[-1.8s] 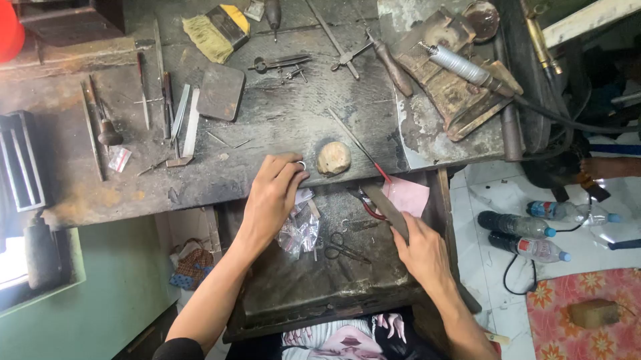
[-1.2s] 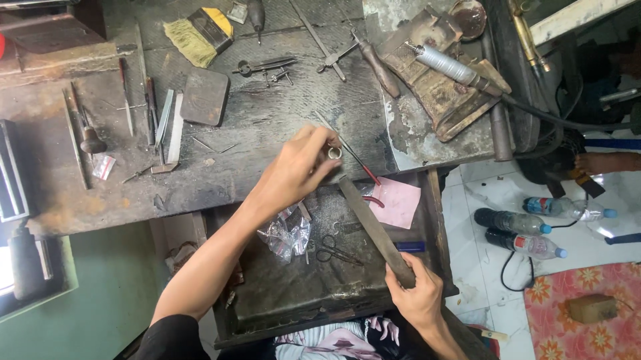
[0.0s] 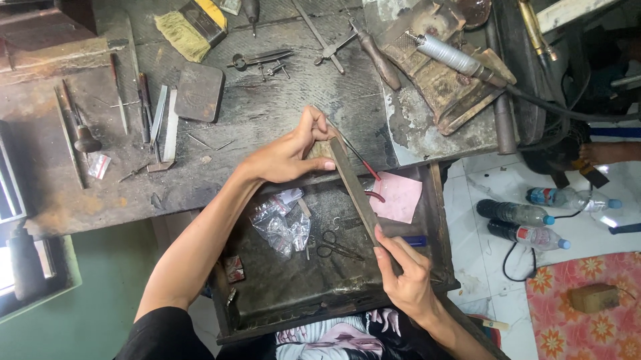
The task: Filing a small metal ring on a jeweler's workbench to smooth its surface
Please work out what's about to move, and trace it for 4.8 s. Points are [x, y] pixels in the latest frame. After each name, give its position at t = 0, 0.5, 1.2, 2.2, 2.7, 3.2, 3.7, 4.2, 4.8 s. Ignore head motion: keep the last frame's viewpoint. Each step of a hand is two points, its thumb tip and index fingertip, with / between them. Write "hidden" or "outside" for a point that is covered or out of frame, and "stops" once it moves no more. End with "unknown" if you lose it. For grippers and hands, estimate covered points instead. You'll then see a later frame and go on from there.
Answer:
large flat metal file: [369, 217] [359, 196] [330, 132] [343, 166] [354, 160] [360, 200] [332, 131] [366, 213] [338, 144]
left hand: [335, 162]/[324, 135] [334, 165]/[317, 136] [334, 165]/[316, 135] [339, 165]/[323, 132] [337, 162]/[319, 133] [334, 161]/[309, 136] [336, 165]/[319, 135] stops
right hand: [379, 249]/[376, 231] [367, 226]/[362, 211] [343, 171]/[338, 152] [350, 198]/[346, 178] [363, 199]/[359, 180] [367, 235]/[367, 212] [340, 172]/[337, 151] [374, 251]/[368, 233] [346, 181]/[340, 160]

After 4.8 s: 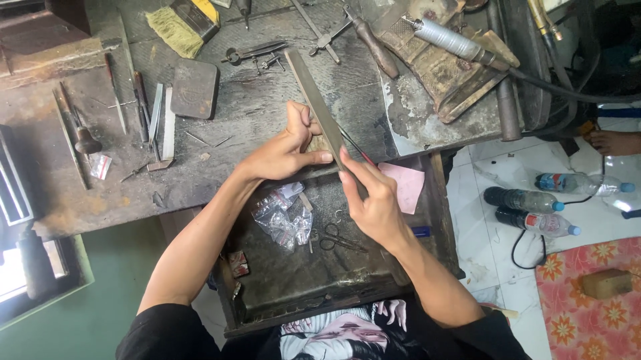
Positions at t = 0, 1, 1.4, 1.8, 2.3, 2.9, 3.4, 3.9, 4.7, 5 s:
large flat metal file: [334, 136] [346, 167] [343, 134] [360, 203] [327, 119] [361, 204] [326, 125] [364, 211] [346, 150] [362, 215]
right hand: [343, 173]/[336, 152] [353, 200]/[348, 182] [349, 172]/[345, 151] [364, 239]/[367, 216] [336, 159]/[331, 138] [369, 238]/[369, 218] [337, 162]/[332, 142] [373, 249]/[368, 233] [354, 189]/[348, 172] [370, 252]/[365, 236]

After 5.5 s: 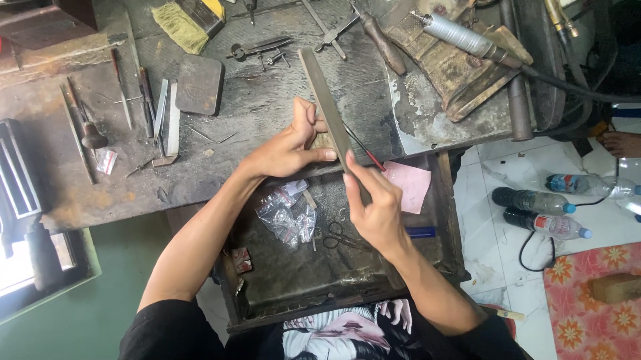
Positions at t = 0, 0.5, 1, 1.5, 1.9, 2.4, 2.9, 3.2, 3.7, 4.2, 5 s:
large flat metal file: [340, 138] [364, 207] [337, 133] [368, 210] [343, 145] [369, 192] [342, 144] [355, 152] [353, 169] [367, 166] [343, 137]
right hand: [348, 175]/[344, 157] [371, 244]/[366, 226] [344, 170]/[339, 151] [372, 249]/[376, 227] [352, 181]/[346, 160] [376, 230]/[371, 211] [351, 180]/[346, 161] [360, 187]/[355, 169] [359, 202]/[354, 182] [372, 207]/[367, 187] [351, 172]/[348, 152]

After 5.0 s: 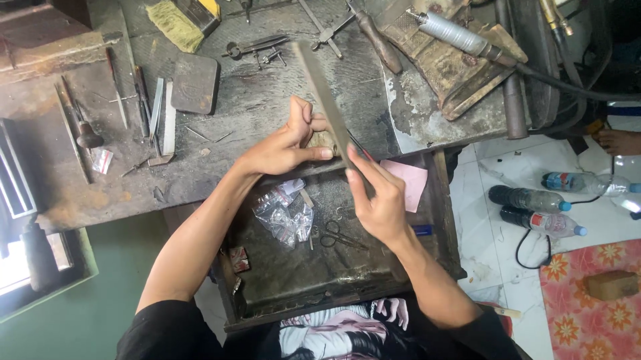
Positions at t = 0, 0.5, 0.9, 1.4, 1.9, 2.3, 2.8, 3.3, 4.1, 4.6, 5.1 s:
large flat metal file: [340, 134] [357, 188] [338, 132] [364, 203] [366, 156] [368, 193] [368, 195] [382, 198] [360, 194] [352, 171] [332, 122]
left hand: [337, 151]/[316, 121] [330, 152]/[313, 125] [333, 153]/[316, 126] [335, 152]/[316, 124] [338, 157]/[313, 127] [351, 165]/[343, 156] [358, 167]/[350, 150] [346, 161]/[339, 138] [335, 152]/[314, 125] [342, 153]/[322, 119] [341, 153]/[321, 122]
right hand: [349, 170]/[345, 150] [361, 222]/[358, 202] [346, 167]/[342, 146] [367, 238]/[364, 220] [369, 190]/[367, 170] [370, 218]/[374, 200] [367, 229]/[376, 205] [386, 237]/[390, 213] [368, 230]/[367, 209] [361, 206]/[355, 189] [343, 162]/[337, 141]

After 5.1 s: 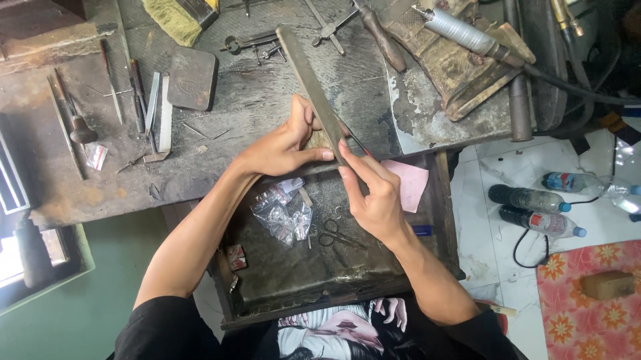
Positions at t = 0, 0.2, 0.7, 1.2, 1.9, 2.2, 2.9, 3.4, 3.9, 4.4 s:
large flat metal file: [332, 124] [363, 160] [360, 198] [328, 117] [353, 184] [326, 116] [350, 181] [347, 134] [359, 197] [346, 162]
left hand: [341, 155]/[320, 123] [337, 152]/[317, 126] [334, 150]/[308, 126] [331, 155]/[314, 127] [334, 156]/[317, 128] [332, 155]/[316, 126] [338, 153]/[318, 121] [333, 154]/[316, 124] [332, 151]/[306, 123] [334, 155]/[314, 120]
right hand: [342, 165]/[337, 144] [373, 201]/[367, 180] [368, 236]/[369, 212] [337, 157]/[332, 135] [360, 219]/[354, 201] [335, 158]/[329, 134] [358, 219]/[354, 199] [354, 173]/[348, 152] [363, 233]/[366, 215] [355, 194]/[350, 177]

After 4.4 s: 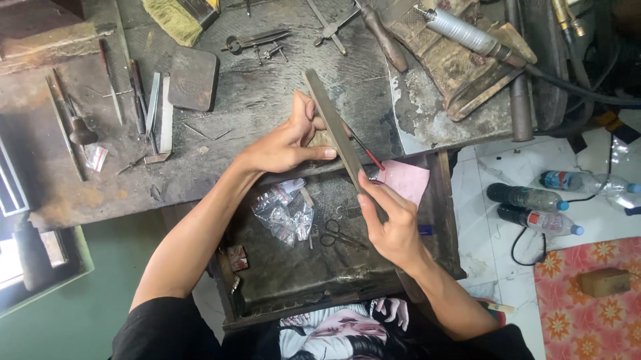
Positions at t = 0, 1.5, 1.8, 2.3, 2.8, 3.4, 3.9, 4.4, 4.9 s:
large flat metal file: [352, 162] [341, 128] [366, 211] [334, 124] [372, 216] [333, 121] [369, 223] [334, 117] [401, 177]
left hand: [339, 155]/[319, 120] [336, 156]/[317, 124] [335, 154]/[317, 123] [336, 156]/[319, 124] [337, 150]/[307, 124] [343, 157]/[323, 119] [339, 154]/[319, 120] [334, 153]/[315, 121] [332, 171]/[295, 156]
right hand: [361, 195]/[355, 177] [351, 166]/[345, 145] [371, 247]/[368, 229] [343, 162]/[337, 141] [377, 254]/[382, 233] [342, 162]/[338, 139] [375, 260]/[371, 241] [340, 158]/[339, 132] [396, 202]/[415, 184]

